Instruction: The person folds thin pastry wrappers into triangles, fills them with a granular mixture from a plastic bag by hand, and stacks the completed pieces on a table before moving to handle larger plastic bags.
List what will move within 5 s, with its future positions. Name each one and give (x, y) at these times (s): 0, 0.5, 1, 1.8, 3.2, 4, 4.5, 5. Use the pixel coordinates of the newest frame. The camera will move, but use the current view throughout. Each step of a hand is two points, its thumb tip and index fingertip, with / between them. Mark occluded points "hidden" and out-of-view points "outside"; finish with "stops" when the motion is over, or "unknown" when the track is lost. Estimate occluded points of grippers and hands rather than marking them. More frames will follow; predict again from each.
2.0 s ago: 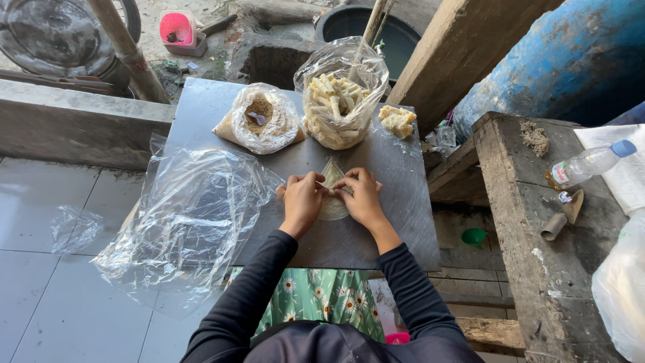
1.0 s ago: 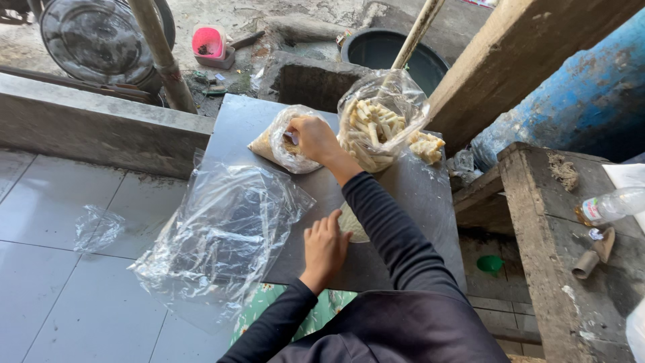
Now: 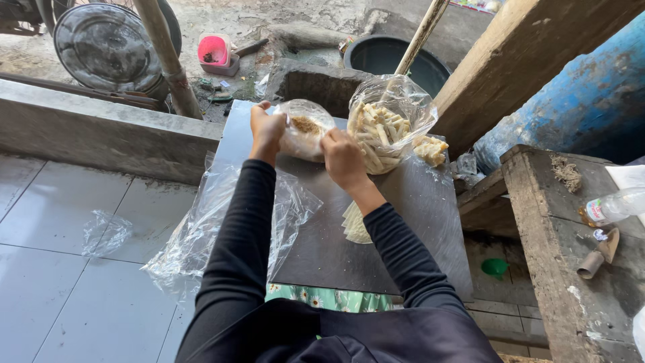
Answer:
small lilac plastic spoon: hidden hidden hidden (322, 143) (327, 158) (311, 136) (377, 220) (363, 187)
left hand: (284, 113)/(267, 102) (300, 155)/(258, 125) (345, 225)/(333, 201) (350, 237)/(343, 214) (358, 231)/(352, 209) stops
right hand: (322, 143)/(322, 143) (329, 121)/(316, 113) (306, 129)/(307, 131) (326, 147)/(326, 144) (336, 157)/(335, 156) (308, 134)/(310, 131) (381, 218)/(379, 215) (393, 224)/(391, 223)

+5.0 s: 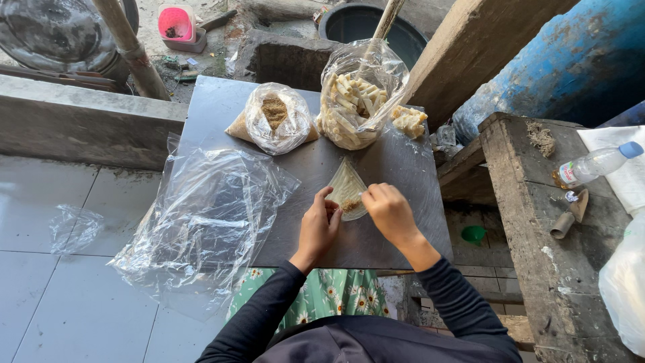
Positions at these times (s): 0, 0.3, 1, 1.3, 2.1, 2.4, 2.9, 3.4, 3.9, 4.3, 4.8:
small lilac plastic spoon: (340, 164) (329, 141) (278, 102) stops
thin pastry wrapper: (348, 193) (348, 193) (355, 190) (361, 190) (364, 187) (362, 183) (362, 182) (361, 178) stops
left hand: (340, 209)/(329, 188) (336, 207)/(331, 187) (351, 212)/(347, 187) (353, 212)/(351, 187) (351, 209)/(358, 197) (346, 194)/(346, 179) (350, 196)/(354, 186) (353, 193)/(343, 176) (347, 187)/(344, 178) (348, 192)/(349, 177) (349, 187)/(349, 173)
right hand: (370, 199)/(368, 198) (337, 145)/(337, 142) (377, 199)/(380, 194) (375, 205)/(377, 203) (360, 219)/(359, 202) (356, 197)/(355, 192) (359, 197)/(360, 193) (354, 194)/(360, 188) (355, 191)/(359, 187) (358, 194)/(359, 189) (358, 191)/(360, 184)

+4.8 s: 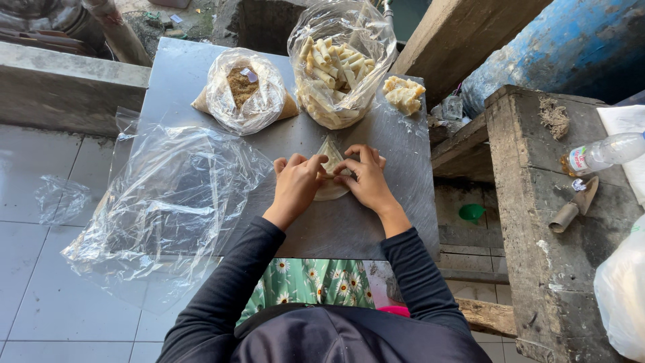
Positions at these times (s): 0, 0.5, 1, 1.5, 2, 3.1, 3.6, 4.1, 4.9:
small lilac plastic spoon: (249, 75) (249, 75) (249, 75) (249, 75) (249, 75) hidden (249, 93) (242, 94) (258, 116)
left hand: (323, 177)/(324, 161) (321, 167)/(324, 157) (323, 158)/(313, 140) (314, 161)/(312, 147) (307, 193)/(292, 170) (301, 203)/(297, 179) (302, 203)/(295, 179) (302, 202)/(296, 182) (302, 203)/(290, 177)
right hand: (335, 180)/(338, 173) (336, 173)/(336, 167) (334, 161)/(339, 157) (325, 168)/(327, 155) (341, 90)/(348, 89) (250, 80)/(242, 81) (254, 86)/(250, 87) (241, 92)/(243, 91) (258, 122)/(261, 118)

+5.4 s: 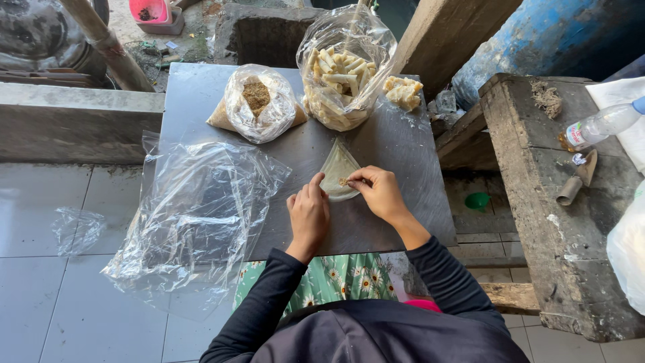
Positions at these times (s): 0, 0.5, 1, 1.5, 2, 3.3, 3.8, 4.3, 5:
small lilac plastic spoon: (348, 182) (346, 172) (343, 161) (252, 99) (267, 102) stops
left hand: (324, 195)/(320, 174) (329, 195)/(327, 173) (333, 193)/(325, 169) (324, 193)/(321, 169) (336, 190)/(325, 166) (329, 199)/(343, 174) (344, 186)/(342, 165) (342, 191)/(341, 168) (339, 178)/(328, 163)
right hand: (350, 182)/(349, 177) (355, 183)/(357, 187) (349, 162)/(347, 157) (254, 99)/(260, 94) (367, 179)/(370, 172) (354, 193)/(346, 186) (347, 182)/(346, 178) (350, 186)/(351, 180) (345, 178)/(351, 178)

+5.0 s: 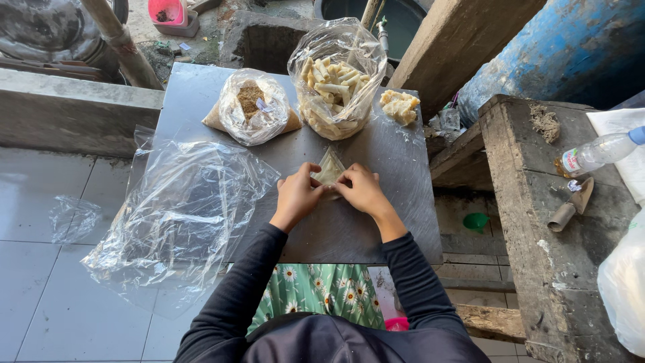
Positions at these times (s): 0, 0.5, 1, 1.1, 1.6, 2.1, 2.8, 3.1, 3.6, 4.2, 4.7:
left hand: (327, 186)/(317, 171) (324, 182)/(326, 170) (321, 183)/(325, 167) (321, 179)/(319, 166) (317, 177)/(322, 163) (321, 181)/(325, 169) (310, 171)/(292, 150) (309, 189)/(296, 165) (304, 191)/(291, 169) (300, 193)/(296, 172) (303, 196)/(289, 173)
right hand: (334, 187)/(340, 187) (337, 188)/(339, 183) (340, 186)/(339, 182) (338, 182)/(339, 178) (338, 181)/(338, 178) (337, 187)/(336, 182) (332, 175)/(337, 166) (329, 167)/(330, 160) (260, 90)/(256, 87) (255, 97)/(250, 97) (256, 105)/(251, 105)

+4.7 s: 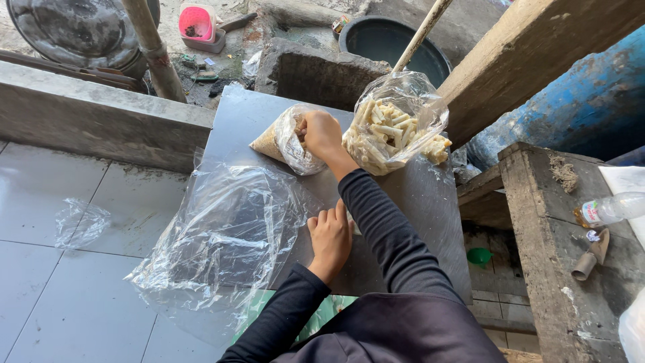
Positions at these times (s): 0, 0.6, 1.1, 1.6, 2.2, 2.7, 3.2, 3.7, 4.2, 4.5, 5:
small lilac plastic spoon: hidden (310, 132) (367, 197) (375, 200) (385, 204) (307, 133) stops
thin pastry wrapper: (354, 221) (354, 221) (354, 221) (354, 221) (354, 221) (364, 215) (375, 209) (375, 208) (378, 207) (377, 207) (366, 200)
left hand: (351, 223)/(341, 200) (345, 225)/(348, 202) (351, 223)/(345, 200) (346, 220)/(348, 201) (355, 222)/(359, 201) (353, 231)/(357, 209) (366, 228)/(372, 205) (371, 228)/(376, 205) (374, 229)/(382, 214) (370, 219)/(372, 199) (360, 209)/(357, 184)
right hand: (309, 130)/(303, 130) (313, 131)/(311, 129) (369, 200)/(368, 197) (377, 219)/(375, 220) (390, 206)/(390, 205) (312, 136)/(316, 117) (393, 224)/(398, 217) (384, 221)/(383, 215) (377, 233)/(378, 219) (376, 227)/(376, 218) (369, 216)/(376, 205)

